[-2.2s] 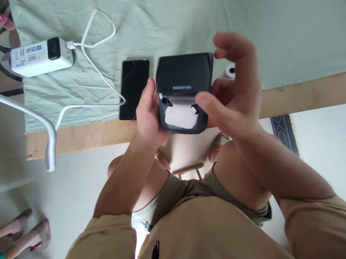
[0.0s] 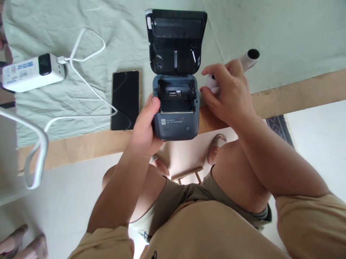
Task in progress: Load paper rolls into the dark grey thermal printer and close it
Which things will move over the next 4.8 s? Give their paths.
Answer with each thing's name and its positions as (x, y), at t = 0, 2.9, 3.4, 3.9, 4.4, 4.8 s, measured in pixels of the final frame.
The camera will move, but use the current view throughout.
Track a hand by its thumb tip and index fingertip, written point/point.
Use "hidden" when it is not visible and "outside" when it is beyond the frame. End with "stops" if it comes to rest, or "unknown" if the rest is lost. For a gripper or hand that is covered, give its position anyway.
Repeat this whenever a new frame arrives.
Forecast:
thick paper roll with narrow core: (212, 83) (180, 131) (176, 139) (174, 135) (171, 138) (178, 109)
left hand: (153, 94)/(171, 90) (177, 127)/(162, 83) (163, 108)/(173, 97) (143, 94)/(173, 91) (149, 101)/(167, 101) (159, 101)/(174, 99)
right hand: (203, 91)/(200, 74) (190, 114)/(187, 102) (184, 124)/(182, 76) (192, 110)/(184, 69) (186, 138)/(185, 67) (202, 66)/(228, 63)

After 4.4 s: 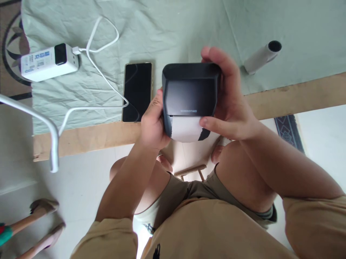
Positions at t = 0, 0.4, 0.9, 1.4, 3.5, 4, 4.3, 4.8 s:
thin paper roll with wide black core: (263, 57) (263, 57) (263, 57) hidden (211, 82) (194, 96) (194, 98) (197, 120)
thick paper roll with narrow core: (186, 128) (194, 99) (197, 97) hidden hidden hidden (227, 70) (227, 70)
left hand: (163, 91)/(182, 91) (175, 91)/(190, 89) (179, 92)/(188, 88) (170, 86)/(187, 87) (181, 88)/(192, 87) (179, 90)/(187, 87) (191, 109)/(184, 88) (187, 114)/(181, 88)
right hand: (201, 129)/(210, 51) (232, 47)/(259, 46) (203, 99)/(200, 91) unknown

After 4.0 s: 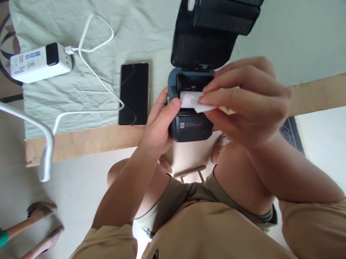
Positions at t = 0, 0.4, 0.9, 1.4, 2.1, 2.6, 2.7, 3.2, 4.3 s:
dark grey thermal printer: (192, 101) (193, 101) (193, 101) (193, 106) (184, 101) (186, 101) (186, 101) (195, 100) (197, 102)
thin paper roll with wide black core: (195, 101) (194, 103) (197, 127) (193, 137) (184, 125) (185, 124) (185, 124) (193, 107) (270, 69)
left hand: (178, 94)/(187, 89) (190, 113)/(183, 90) (187, 119)/(180, 90) (185, 105)/(186, 89) (149, 85)/(179, 86) (156, 86)/(173, 96) (157, 86)/(174, 96) (160, 86)/(185, 92) (181, 97)/(191, 90)
right hand: (201, 108)/(198, 108) (242, 79)/(251, 31) (210, 105)/(204, 71) (199, 121)/(202, 66) (203, 113)/(204, 54) (197, 129)/(205, 51) (200, 127)/(206, 51) (220, 98)/(234, 53) (267, 73)/(276, 29)

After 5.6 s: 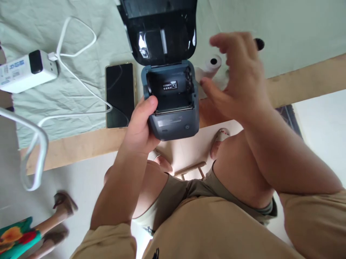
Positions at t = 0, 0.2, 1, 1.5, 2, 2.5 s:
dark grey thermal printer: (171, 97) (171, 98) (171, 105) (174, 103) (170, 100) (174, 102)
thick paper roll with narrow core: (211, 67) (205, 71) (191, 83) (174, 96) (170, 106) (178, 110)
left hand: (150, 90)/(170, 88) (147, 92)/(165, 94) (162, 97)/(168, 89) (161, 96)/(168, 91) (166, 113)/(158, 90) (174, 127)/(155, 77)
right hand: (207, 85)/(206, 45) (204, 81)/(190, 58) (192, 100)/(180, 51) (187, 94)/(182, 102) (186, 104)/(180, 77) (193, 71)/(198, 12)

